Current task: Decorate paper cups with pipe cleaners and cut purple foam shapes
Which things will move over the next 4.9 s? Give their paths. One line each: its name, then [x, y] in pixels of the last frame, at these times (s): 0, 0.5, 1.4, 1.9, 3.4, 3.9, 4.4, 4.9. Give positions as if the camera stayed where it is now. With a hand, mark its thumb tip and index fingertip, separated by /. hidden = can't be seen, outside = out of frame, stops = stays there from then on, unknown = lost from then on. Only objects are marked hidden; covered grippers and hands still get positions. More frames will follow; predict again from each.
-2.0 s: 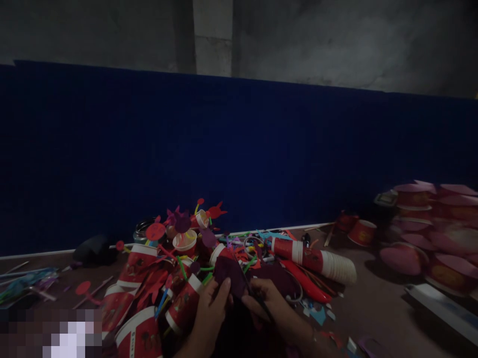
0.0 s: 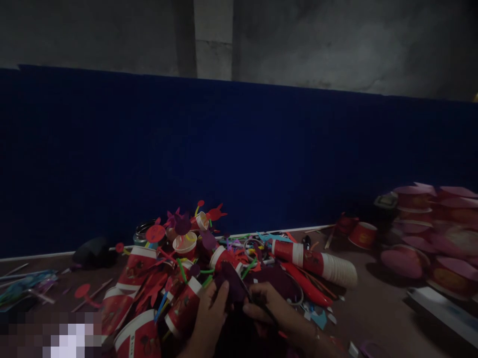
rounded purple foam piece: [231, 280] [230, 284] [231, 288] [230, 290] stops
right hand: [241, 314]/[249, 311] [242, 316]/[248, 314] [243, 317]/[250, 314] [242, 321]/[249, 317] [248, 321]/[251, 318] stops

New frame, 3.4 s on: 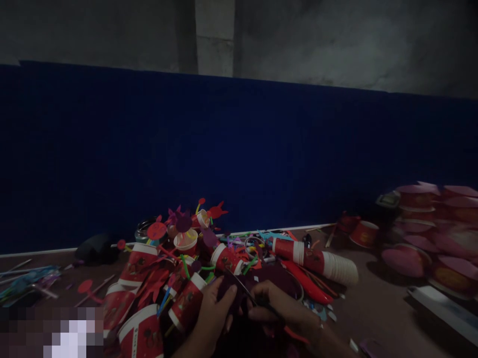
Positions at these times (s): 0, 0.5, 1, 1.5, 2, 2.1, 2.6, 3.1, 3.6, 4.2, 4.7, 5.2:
black-handled scissors: [255, 300] [256, 299] [256, 299] [256, 299] [256, 299] [256, 300] [257, 300] [258, 301] [262, 280] [259, 278] [257, 278] [263, 281]
left hand: [237, 282]/[236, 283] [237, 281]/[236, 285] [237, 282]/[233, 280] [238, 281]/[232, 281] [238, 282]/[236, 285] [238, 282]/[236, 284] [240, 284]/[239, 290] [242, 287]/[241, 293] [236, 287]/[236, 291] [247, 321]/[257, 308] [234, 294]/[233, 278] [234, 287]/[235, 285]
right hand: [249, 318]/[252, 315] [250, 319]/[254, 315] [252, 322]/[254, 314] [250, 320]/[255, 315] [251, 323]/[256, 316] [252, 323]/[255, 316] [252, 321]/[253, 319] [255, 323]/[257, 319] [252, 287]/[255, 288] [259, 291]/[251, 273] [253, 285]/[249, 271] [247, 287]/[250, 270]

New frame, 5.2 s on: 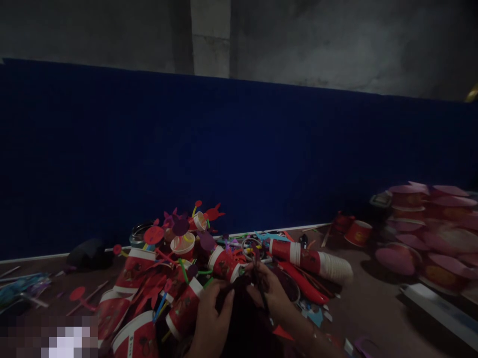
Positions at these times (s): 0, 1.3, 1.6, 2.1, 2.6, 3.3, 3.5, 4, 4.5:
black-handled scissors: [260, 283] [250, 297] stops
pointed purple foam piece: [238, 286] [222, 270] [225, 272] [226, 273] [226, 274] [225, 273] [225, 273] [227, 277] [229, 280]
left hand: [231, 290]/[232, 288] [222, 281]/[213, 279] [227, 282]/[219, 279] [230, 282]/[227, 279] [231, 283]/[224, 278] [226, 281]/[225, 297] [226, 281]/[224, 295] [228, 283]/[226, 297] [230, 285]/[228, 298]
right hand: [244, 290]/[247, 273] [238, 309]/[238, 302] [234, 314]/[235, 304] [237, 313]/[236, 303] [237, 305]/[241, 305] [236, 307]/[242, 309] [237, 309]/[244, 311] [241, 312]/[247, 311] [245, 313]/[251, 315]

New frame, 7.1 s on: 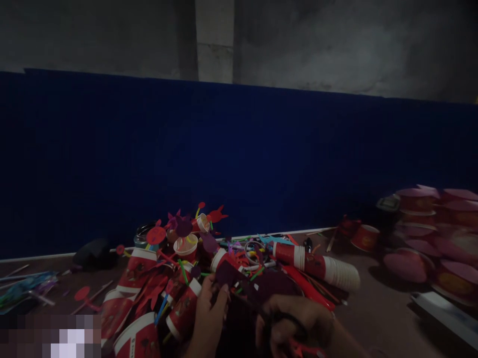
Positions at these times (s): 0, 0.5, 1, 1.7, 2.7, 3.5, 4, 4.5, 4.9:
black-handled scissors: [267, 314] [270, 311] [274, 309] hidden [261, 307] [259, 308] stops
pointed purple foam piece: [227, 275] [229, 277] [232, 280] [235, 271] [235, 281] [236, 283] [236, 285] [237, 286] [238, 289]
right hand: [276, 347]/[259, 341] [273, 323]/[268, 339] [278, 321]/[274, 340] unknown

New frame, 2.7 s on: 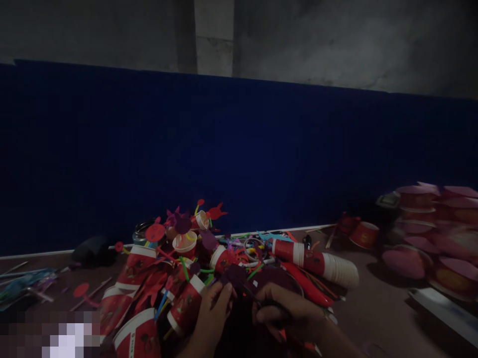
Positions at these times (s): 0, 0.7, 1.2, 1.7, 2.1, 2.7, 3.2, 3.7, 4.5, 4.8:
black-handled scissors: [261, 303] [258, 304] [255, 303] [255, 301] [257, 303] [260, 305] [256, 282] [265, 273] [260, 281] [261, 282]
pointed purple foam piece: [235, 277] [236, 279] [236, 281] [236, 283] [237, 285] [237, 292] hidden hidden hidden hidden
left hand: [234, 283]/[233, 299] [234, 286]/[233, 301] [236, 285]/[234, 303] [237, 286]/[235, 305] [238, 289]/[233, 308] [235, 296]/[232, 313] [245, 340]/[241, 346] [246, 323]/[236, 331] [237, 287]/[235, 284] [240, 290]/[239, 284]
right hand: [257, 318]/[258, 325] [254, 322]/[255, 328] [250, 320]/[248, 327] [248, 318]/[249, 325] [252, 320]/[253, 328] [257, 328]/[261, 332] [251, 298]/[248, 277] [253, 286]/[253, 271] [239, 291]/[246, 276] [240, 287]/[248, 271]

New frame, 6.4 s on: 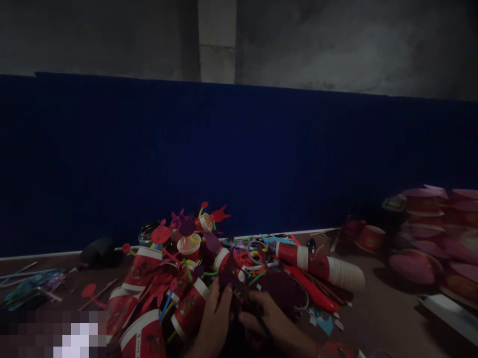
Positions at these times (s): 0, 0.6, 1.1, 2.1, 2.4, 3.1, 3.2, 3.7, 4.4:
black-handled scissors: [251, 305] [250, 306] [251, 304] [252, 303] [253, 304] [266, 287] [265, 289] [267, 285] [268, 280]
small purple foam piece: [228, 278] [227, 278] [228, 279] [231, 285] [232, 289] [243, 297] [246, 294] [242, 289] [224, 280]
left hand: [228, 288]/[221, 278] [225, 287]/[220, 277] [227, 289]/[224, 279] [234, 286]/[229, 283] [235, 287]/[235, 291] [248, 300]/[251, 310] [253, 308]/[255, 322] [246, 291]/[244, 295] [229, 282]/[226, 277]
right hand: [238, 318]/[238, 316] [236, 317]/[243, 318] [236, 323]/[243, 328] [244, 326]/[253, 326] [244, 326]/[257, 328] [247, 294]/[247, 286] [244, 303]/[244, 284] [249, 284]/[250, 274] [253, 278]/[258, 261]

